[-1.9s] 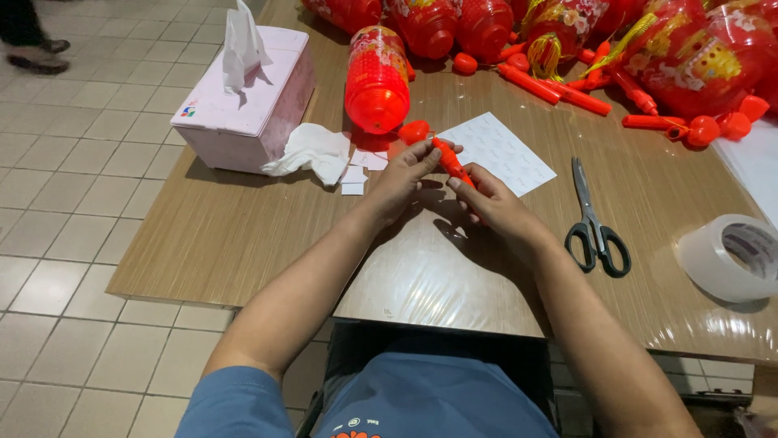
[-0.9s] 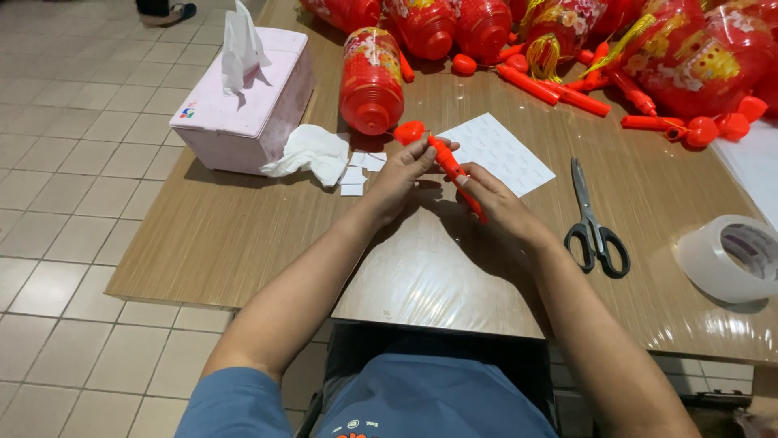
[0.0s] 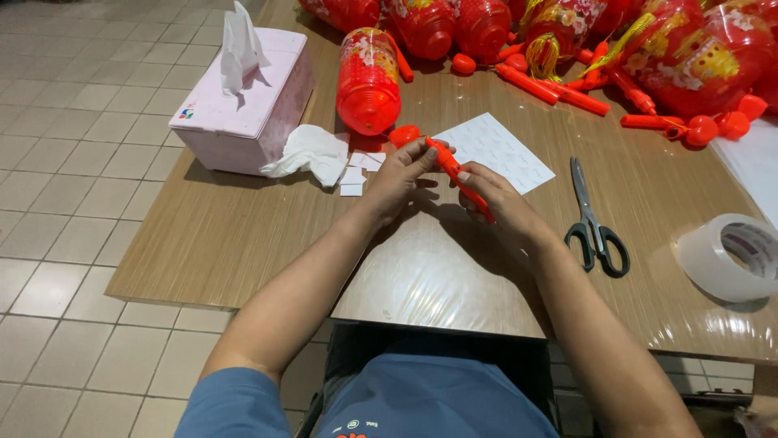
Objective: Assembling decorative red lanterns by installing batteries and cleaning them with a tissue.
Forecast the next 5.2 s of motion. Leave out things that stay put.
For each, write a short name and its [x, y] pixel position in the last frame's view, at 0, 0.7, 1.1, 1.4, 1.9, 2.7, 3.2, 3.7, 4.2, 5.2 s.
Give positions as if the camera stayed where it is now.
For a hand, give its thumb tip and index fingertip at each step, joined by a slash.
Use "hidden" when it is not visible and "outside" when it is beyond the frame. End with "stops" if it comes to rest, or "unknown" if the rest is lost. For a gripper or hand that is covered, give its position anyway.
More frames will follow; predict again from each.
right hand: [456, 175]/[447, 182] [455, 176]/[445, 181] [457, 178]/[447, 181] [463, 170]/[448, 184] [456, 175]/[448, 179] [477, 163]/[455, 179] [461, 169]/[447, 186] [440, 187]/[447, 172] [450, 178]/[449, 179] [448, 182]/[448, 180]

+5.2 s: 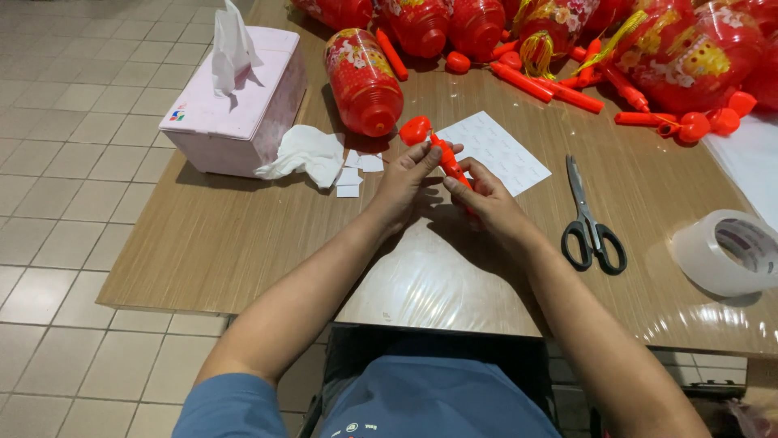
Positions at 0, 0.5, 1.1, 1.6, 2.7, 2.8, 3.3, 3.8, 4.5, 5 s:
red lantern with floral print: [363, 83] [364, 82] [363, 83] [349, 85] [342, 88] [344, 85] [347, 84] [341, 84] [343, 83] [350, 84]
small red handle cap: [440, 146] [439, 147] [436, 148] [432, 148] [427, 146] stops
left hand: [448, 146]/[458, 143] [445, 148]/[457, 148] [447, 148]/[452, 151] [442, 146]/[436, 156] [439, 141]/[447, 142] [441, 141]/[451, 143] [440, 141]/[444, 147] [438, 140]/[443, 146] [436, 136]/[436, 141] [443, 144]/[442, 148]

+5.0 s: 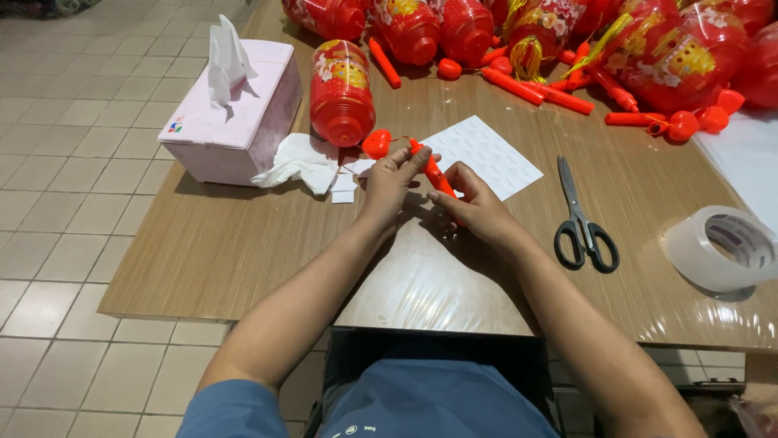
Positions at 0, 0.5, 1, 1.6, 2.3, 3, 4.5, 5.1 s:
red lantern with floral print: [342, 92] [336, 96] [335, 93] [383, 93] stops
red tube lantern handle: [444, 187] [443, 197] [455, 172] [455, 175] [483, 157] [486, 155] [498, 178] [498, 178]
small red handle cap: [417, 147] [415, 149] [414, 167] [437, 204] stops
blue and white battery: hidden hidden hidden [423, 181] [426, 187] [432, 192] [437, 199] [436, 186]
blue and white battery: hidden hidden hidden hidden [452, 165] [439, 179] [460, 169] [574, 137]
left hand: [434, 148]/[434, 152] [429, 146]/[429, 151] [421, 165]/[419, 174] [399, 144]/[444, 171] [403, 151]/[445, 174] [439, 169]/[451, 178] [448, 183]/[443, 180] [436, 194]/[439, 177]
right hand: [430, 196]/[439, 190] [435, 187]/[427, 187] [443, 182]/[455, 171] [458, 186]/[453, 168] [482, 171]/[481, 152] [484, 168]/[480, 153] [470, 177]/[477, 170] [570, 149]/[587, 126]

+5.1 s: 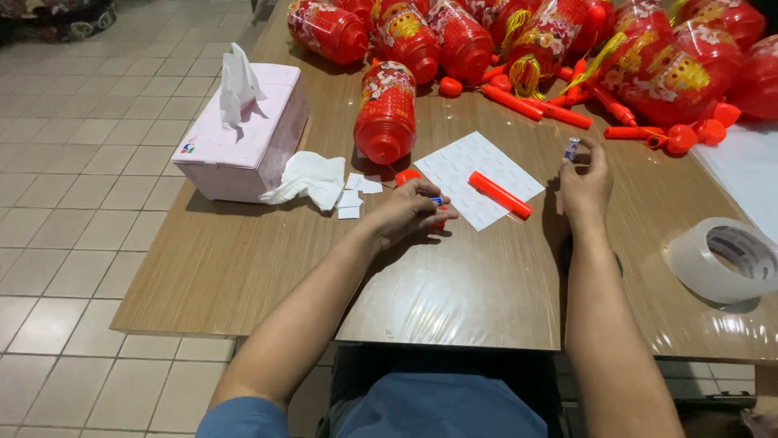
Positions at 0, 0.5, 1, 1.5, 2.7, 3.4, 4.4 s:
small red handle cap: [440, 219] [440, 219] [440, 219] [440, 219] [440, 219] [440, 219] [442, 190]
blue and white battery: [438, 201] [434, 195] [423, 184] [426, 191] [666, 131] [598, 176] [594, 180]
blue and white battery: [571, 151] [596, 165] [591, 168] [586, 174] stops
left hand: [438, 208]/[440, 192] [441, 188]/[435, 187] [432, 165]/[427, 174] [440, 176]/[428, 177] [429, 203]/[421, 206] [446, 204]/[448, 198] [444, 193]/[448, 170]
right hand: [568, 162]/[584, 140] [589, 175]/[601, 169] [581, 181]/[593, 167] [579, 171]/[621, 147] [653, 135]/[673, 125] [592, 184]/[604, 170] [487, 188]/[498, 178]

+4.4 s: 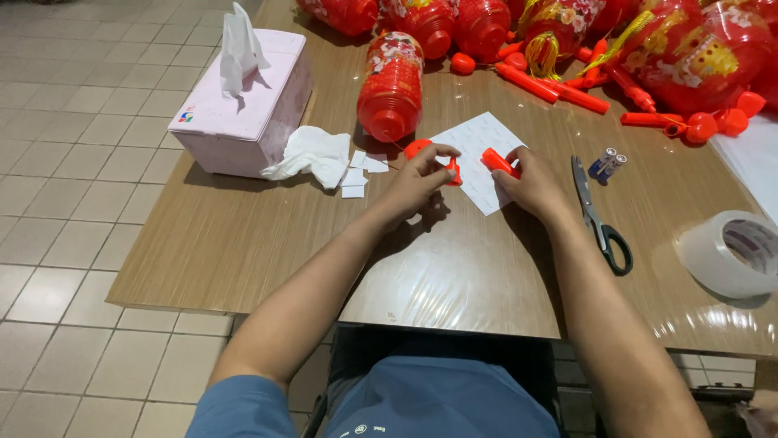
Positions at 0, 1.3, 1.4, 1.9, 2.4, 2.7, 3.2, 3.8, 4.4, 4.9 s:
red lantern with floral print: [390, 86] [358, 84] [358, 84] [366, 84] [371, 83] [362, 84] [358, 83] [362, 84] [377, 85] [392, 83]
red tube lantern handle: [506, 168] [473, 180] [473, 180] [473, 191] [473, 191] [469, 181] [466, 178] [466, 182] [460, 181] [458, 192]
small red handle cap: [455, 173] [435, 150] [435, 150] [439, 152] [438, 153] [434, 154] [427, 159] [438, 156] [434, 150] [433, 152]
left hand: [454, 176]/[459, 153] [444, 155]/[436, 140] [444, 155]/[437, 139] [445, 161]/[444, 144] [451, 164]/[445, 150] [451, 159]/[440, 150] [442, 153]/[432, 158] [446, 166]/[441, 153] [447, 147]/[442, 156] [444, 148]/[445, 155]
right hand: [497, 173]/[509, 163] [460, 185]/[463, 165] [460, 186]/[462, 166] [468, 179]/[453, 173] [468, 182]/[451, 182] [457, 191]/[456, 169] [462, 187]/[462, 166] [465, 179]/[454, 182] [452, 185]/[452, 171] [458, 185]/[443, 184]

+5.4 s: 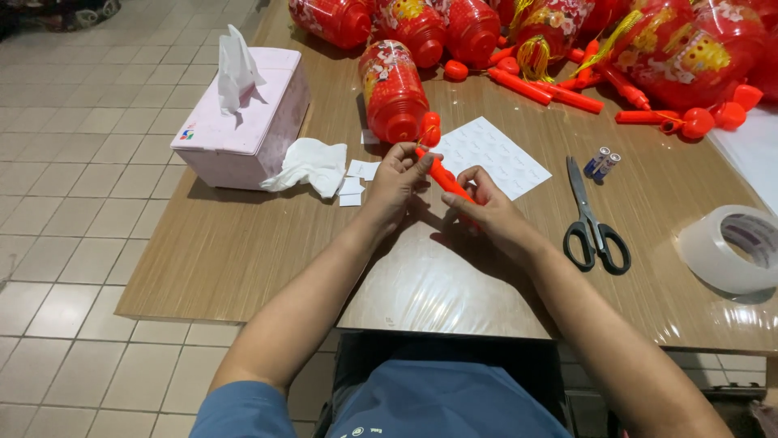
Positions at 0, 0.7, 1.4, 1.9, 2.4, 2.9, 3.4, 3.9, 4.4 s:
red lantern with floral print: [393, 91] [392, 90] [394, 87] [389, 92] [396, 93] [440, 149] [421, 135] [425, 132] [434, 129]
red tube lantern handle: [455, 190] [457, 197] [469, 181] [534, 142] [559, 131] [522, 148] [445, 155] [470, 193] hidden
small red handle cap: [424, 156] [423, 153] [436, 139] [484, 124] [499, 147] [534, 206] [510, 202] [485, 198] hidden
crumpled white tissue: [309, 165] [309, 165] [309, 165] [325, 164] [319, 107] [360, 104] [501, 201] [450, 194] [461, 193]
left hand: [435, 152]/[428, 147] [429, 146]/[422, 142] [415, 139]/[402, 122] [324, 168]/[315, 164] [300, 113]/[299, 110] [334, 123]/[337, 111] [501, 209]/[505, 197] [460, 187]/[435, 174] [464, 182]/[446, 180]
right hand: [443, 198]/[453, 187] [455, 182]/[443, 191] [466, 175]/[457, 173] [547, 130]/[548, 143] [573, 125]/[570, 121] [543, 151]/[528, 134] [513, 144]/[472, 152] [470, 205]/[464, 174] [471, 197]/[472, 187]

